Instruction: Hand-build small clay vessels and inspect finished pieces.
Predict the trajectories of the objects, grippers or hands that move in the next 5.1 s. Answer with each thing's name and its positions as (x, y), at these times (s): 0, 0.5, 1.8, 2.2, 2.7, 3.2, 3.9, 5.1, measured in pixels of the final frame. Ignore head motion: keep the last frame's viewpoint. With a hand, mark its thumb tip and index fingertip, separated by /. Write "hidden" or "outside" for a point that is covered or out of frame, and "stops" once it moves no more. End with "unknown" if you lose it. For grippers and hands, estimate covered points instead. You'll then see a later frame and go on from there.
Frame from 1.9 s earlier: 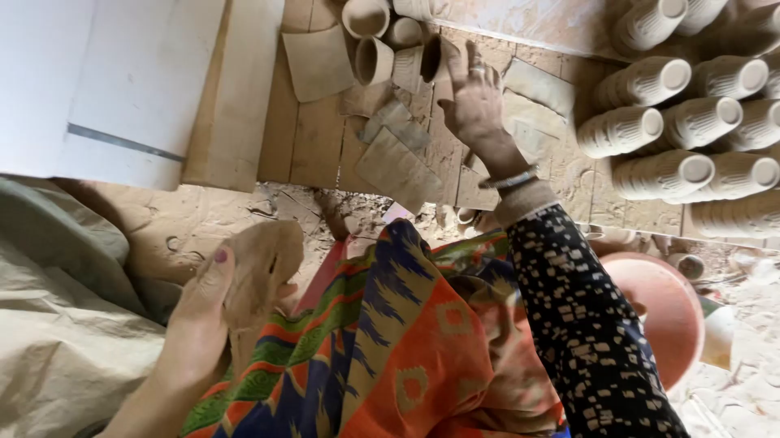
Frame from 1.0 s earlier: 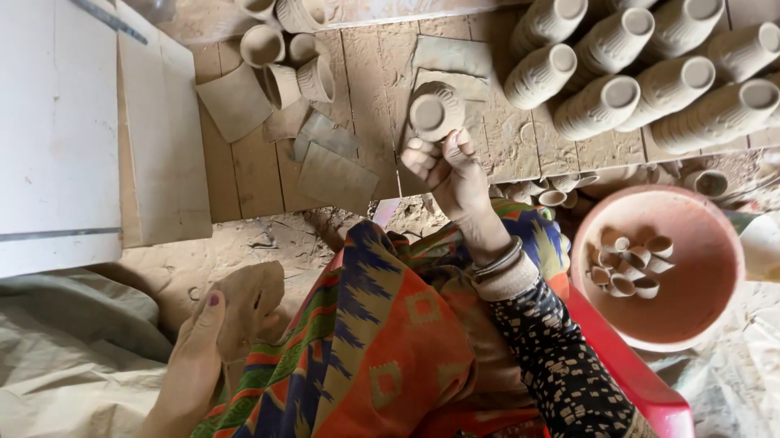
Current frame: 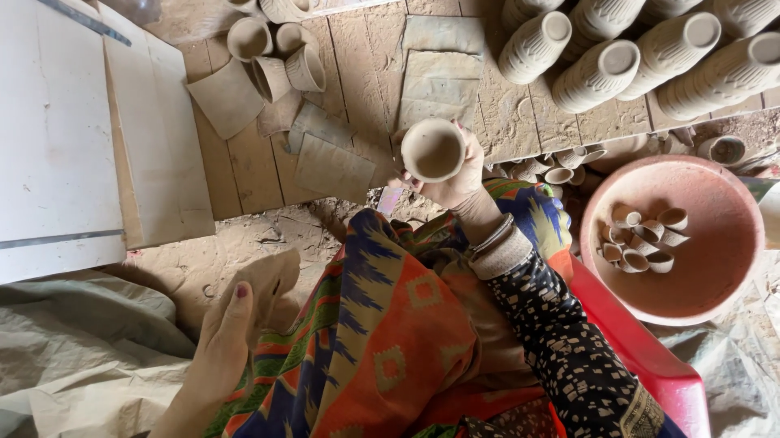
small ribbed clay cup: (433, 151) (441, 178) hidden hidden (372, 207) hidden hidden (660, 349)
dusty sandpaper sheet: (268, 286) (331, 167) hidden hidden (355, 180) (383, 202) hidden (636, 374)
left hand: (239, 286)/(274, 271) (296, 171)/(333, 153) (373, 208)/(354, 175) (393, 220)/(394, 189) (360, 178)/(360, 152) (406, 209)/(404, 173) (418, 249)/(425, 224) (762, 389)/outside
right hand: (461, 119)/(410, 134) (457, 145)/(428, 158) (376, 205)/(375, 212) (383, 212)/(374, 213) (383, 170)/(369, 180) (376, 202)/(373, 196) (391, 206)/(378, 217) (737, 299)/(616, 322)

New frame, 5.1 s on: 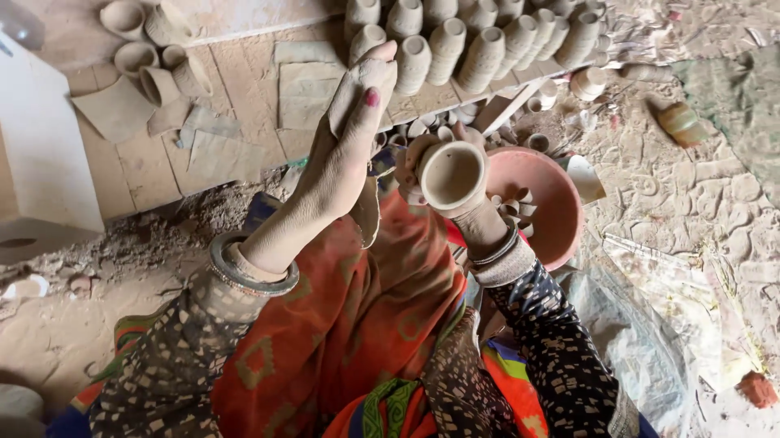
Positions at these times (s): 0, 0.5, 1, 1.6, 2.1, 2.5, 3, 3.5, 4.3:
small ribbed clay cup: (452, 175) (437, 182) (437, 175) (424, 187) (428, 187) (431, 188) (436, 189) (433, 189) (427, 189)
dusty sandpaper sheet: (356, 134) (403, 166) (409, 187) (411, 184) hidden hidden hidden (410, 183) (414, 238)
left hand: (372, 91)/(384, 50) (401, 167)/(424, 128) (415, 183)/(433, 153) (425, 192)/(422, 147) (429, 195)/(433, 156) (433, 197)/(437, 159) (430, 192)/(423, 144) (447, 207)/(452, 169) (438, 224)/(438, 211)
right hand: (468, 121)/(417, 168) (450, 147)/(417, 167) (454, 141)/(427, 139) (423, 161)/(415, 161) (431, 159)/(414, 163) (423, 162)/(424, 159) (420, 178)/(417, 161) (418, 186)/(417, 164) (436, 170)/(416, 170)

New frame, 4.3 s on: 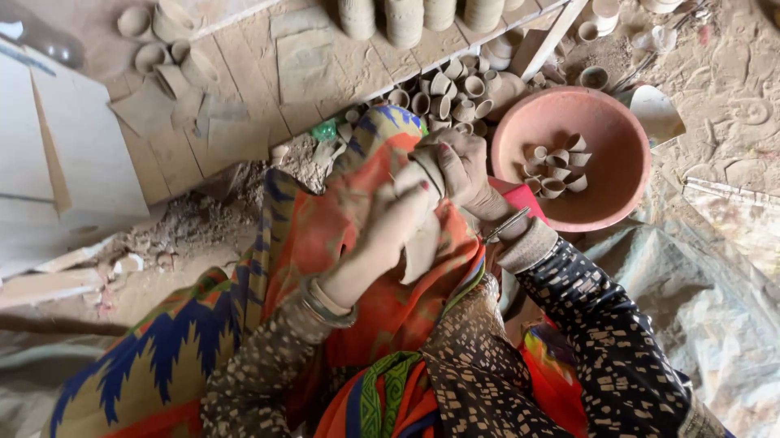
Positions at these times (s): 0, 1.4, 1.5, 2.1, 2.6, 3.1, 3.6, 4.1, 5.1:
small ribbed clay cup: (429, 168) (400, 170) (407, 174) (405, 184) (401, 187) (406, 196) (401, 195) (399, 197) (450, 107)
dusty sandpaper sheet: (417, 219) (389, 195) (410, 213) (407, 232) (406, 210) (401, 226) (391, 223) (382, 221) (323, 178)
left hand: (440, 204)/(442, 192) (389, 199)/(399, 182) (413, 208)/(420, 193) (405, 206)/(405, 195) (415, 205)/(407, 213) (436, 244)/(409, 217) (410, 224)/(399, 210) (390, 212)/(398, 204) (306, 166)/(309, 146)
right hand: (438, 147)/(418, 149) (409, 149)/(396, 168) (402, 162)/(393, 156) (398, 166)/(387, 170) (399, 162)/(383, 173) (407, 182)/(395, 181) (399, 167)/(407, 195) (397, 172)/(393, 194) (429, 137)/(447, 90)

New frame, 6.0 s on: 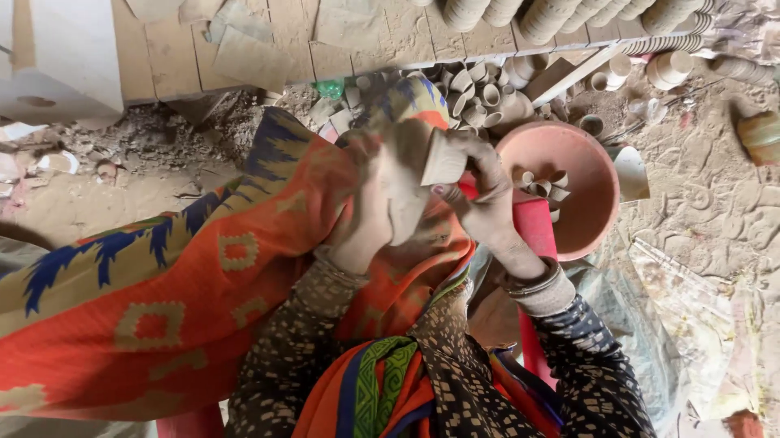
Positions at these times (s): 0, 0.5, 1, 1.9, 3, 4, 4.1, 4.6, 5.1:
small ribbed clay cup: (444, 159) (453, 181) (427, 175) (438, 188) (441, 196) (421, 195) (436, 198) (424, 203) (413, 202)
dusty sandpaper sheet: (405, 189) (402, 189) (389, 200) (412, 194) (397, 184) (390, 183) (397, 175) (391, 199) (387, 218)
left hand: (373, 154)/(386, 140) (372, 178)/(404, 156) (365, 170)/(401, 133) (421, 205)/(420, 155) (440, 207)/(442, 182) (394, 198)/(395, 155) (425, 222)/(418, 180) (407, 195)/(405, 164) (378, 189)/(396, 185)
right hand: (432, 187)/(450, 150) (435, 201)/(476, 148) (439, 211)/(444, 183) (437, 212)/(433, 188) (437, 207)/(438, 205) (432, 221)/(425, 204) stops

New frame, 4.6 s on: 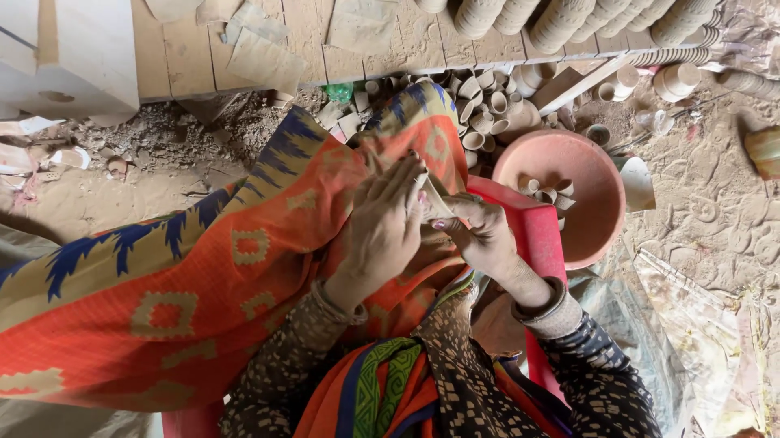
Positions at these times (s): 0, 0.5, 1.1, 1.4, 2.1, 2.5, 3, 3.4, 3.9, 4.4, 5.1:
small ribbed clay cup: (435, 203) (424, 202) (450, 202) (450, 202) (434, 199) (444, 197) (455, 206) (431, 205) (442, 205) (439, 210) (439, 202)
dusty sandpaper sheet: (404, 198) (397, 217) (406, 186) (408, 184) (407, 234) (367, 204) (418, 185) (403, 191) (409, 181) (411, 182) (366, 173)
left hand: (420, 195)/(419, 164) (390, 187)/(407, 185) (443, 226)/(440, 184) (445, 222)/(441, 189) (400, 188)/(421, 181) (427, 219)/(429, 184) (442, 220)/(445, 191) (408, 195)/(418, 175) (428, 225)/(423, 184) (425, 215)/(426, 182) (349, 190)/(363, 171)
right hand: (437, 223)/(432, 205) (440, 219)/(435, 204) (441, 220)/(441, 216) (444, 221)/(441, 207) (442, 219)/(438, 202) (440, 226)/(440, 204) (450, 226)/(438, 205) (432, 232)/(432, 209) (437, 237)/(435, 223) (437, 226)/(432, 213) (448, 232)/(445, 217)

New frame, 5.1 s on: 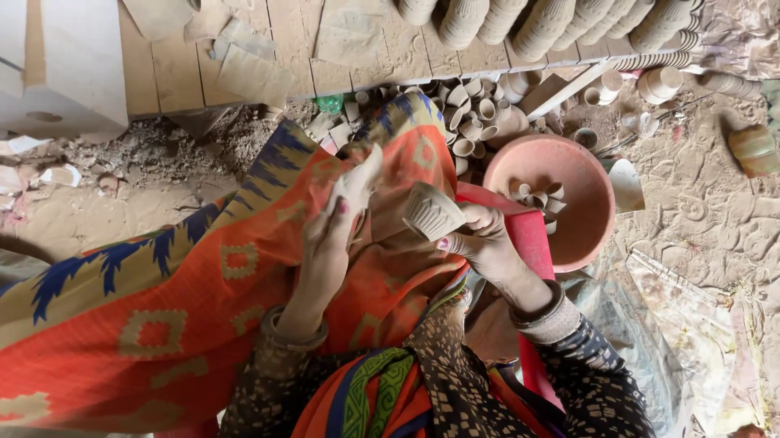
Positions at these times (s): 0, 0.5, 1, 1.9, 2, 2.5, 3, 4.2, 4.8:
small ribbed clay cup: (433, 212) (443, 219) (428, 214) (445, 192) (449, 193) (420, 218) (427, 195) (445, 212) (418, 224)
dusty sandpaper sheet: (360, 185) (399, 191) (387, 200) (413, 184) (424, 199) (400, 185) (382, 175) hidden (418, 255)
left hand: (343, 202)/(357, 183) (436, 234)/(430, 191) (371, 184)/(387, 192) (410, 208)/(420, 159) (432, 227)/(435, 172) (402, 174)/(412, 140) (364, 152)/(385, 127) (435, 215)/(432, 174) (401, 191)/(428, 198)
right hand: (442, 241)/(439, 226) (438, 235)/(436, 224) (425, 246)/(419, 228) (449, 224)/(447, 204) (445, 226)/(443, 209) (430, 247)/(427, 224) (438, 223)/(430, 207) (446, 223)/(439, 214) (433, 250)/(424, 220)

